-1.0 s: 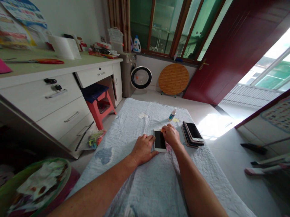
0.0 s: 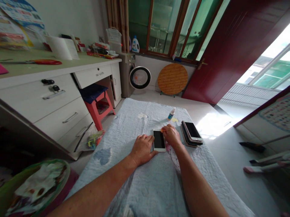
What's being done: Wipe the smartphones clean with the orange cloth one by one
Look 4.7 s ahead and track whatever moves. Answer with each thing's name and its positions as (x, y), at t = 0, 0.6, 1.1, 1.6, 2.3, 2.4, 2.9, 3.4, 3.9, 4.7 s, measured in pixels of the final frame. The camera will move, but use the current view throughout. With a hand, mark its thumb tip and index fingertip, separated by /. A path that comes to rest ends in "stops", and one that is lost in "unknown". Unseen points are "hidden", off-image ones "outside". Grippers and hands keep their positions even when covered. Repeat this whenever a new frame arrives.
white smartphone: (159, 140) (159, 140) (157, 143) (159, 140) (159, 139) (159, 140) (159, 140) (158, 142) (159, 139) (158, 133)
small orange cloth: (163, 131) (161, 137) (153, 131) (160, 130) (162, 132) (160, 133) (162, 132) (156, 137) (162, 133) (157, 145)
right hand: (164, 131)/(161, 132) (164, 139)/(160, 138) (155, 131)/(152, 132) (162, 131)/(159, 131) (164, 133)/(161, 133) (162, 134)/(159, 134) (164, 133)/(161, 133) (159, 138)/(154, 139) (163, 134)/(160, 134) (159, 147)/(156, 148)

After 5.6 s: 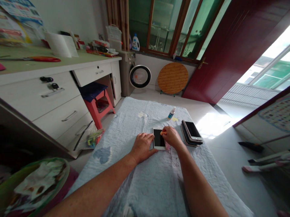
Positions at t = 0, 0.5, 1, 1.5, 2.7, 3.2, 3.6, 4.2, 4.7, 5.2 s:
white smartphone: (159, 139) (158, 134) (159, 139) (158, 133) (157, 135) (159, 138) (159, 139) (158, 138) (159, 139) (158, 141)
small orange cloth: (163, 133) (158, 145) (163, 133) (156, 145) (160, 146) (164, 139) (163, 132) (162, 145) (162, 130) (156, 132)
right hand: (164, 134)/(162, 134) (160, 147)/(158, 147) (164, 133)/(162, 133) (158, 149)/(155, 148) (161, 149)/(159, 149) (165, 140)/(163, 140) (164, 132)/(162, 132) (164, 149)/(161, 149) (162, 130)/(160, 130) (157, 133)/(154, 134)

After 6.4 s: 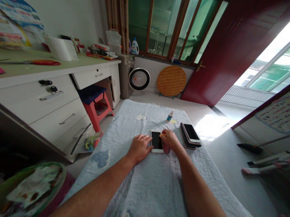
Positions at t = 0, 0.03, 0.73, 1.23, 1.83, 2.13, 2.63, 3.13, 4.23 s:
left hand: (154, 147)/(154, 139) (154, 146)/(153, 139) (156, 155)/(153, 139) (156, 155)/(153, 140) (153, 142)/(150, 137) (158, 154)/(154, 138) (157, 159)/(154, 136) (157, 156)/(153, 136) (156, 154)/(153, 136)

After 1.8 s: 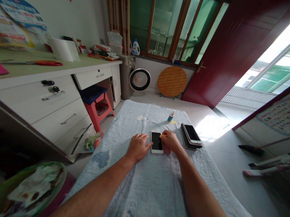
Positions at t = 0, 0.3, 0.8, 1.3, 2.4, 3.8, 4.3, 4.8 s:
white smartphone: (157, 142) (157, 142) (156, 142) (156, 142) (155, 140) (152, 139) (152, 138) (155, 141)
left hand: (154, 143)/(151, 138) (159, 155)/(154, 138) (158, 160)/(155, 137) (158, 156)/(154, 137) (157, 154)/(153, 136) (155, 151)/(152, 139) (155, 146)/(152, 136) (154, 151)/(154, 133)

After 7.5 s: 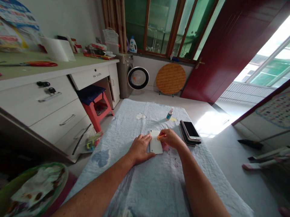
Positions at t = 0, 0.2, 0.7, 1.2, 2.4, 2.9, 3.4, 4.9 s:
small orange cloth: (160, 137) (160, 147) (160, 136) (160, 130) (156, 129) (153, 129) (160, 130) (161, 131)
right hand: (160, 139)/(159, 138) (162, 149)/(161, 149) (161, 138)/(160, 138) (161, 129)/(159, 131) (158, 129)/(156, 130) (155, 128)/(153, 129) (160, 130)/(159, 131) (161, 132)/(160, 133)

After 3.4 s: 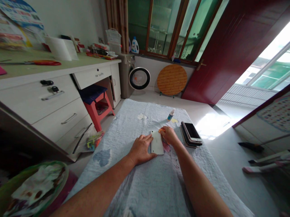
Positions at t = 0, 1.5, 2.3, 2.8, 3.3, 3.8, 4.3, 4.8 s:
small orange cloth: (161, 131) (162, 132) (165, 151) (165, 154) (160, 156) (154, 156) (161, 156) (153, 155)
left hand: (157, 157)/(155, 139) (156, 156)/(155, 141) (156, 156)/(155, 140) (155, 149)/(154, 140) (154, 148)/(154, 139) stops
right hand: (161, 131)/(160, 131) (162, 133)/(161, 134) (164, 152)/(165, 157) (166, 155)/(164, 156) (160, 155)/(159, 156) (154, 154)/(154, 155) (162, 155)/(161, 156) (152, 154)/(153, 154)

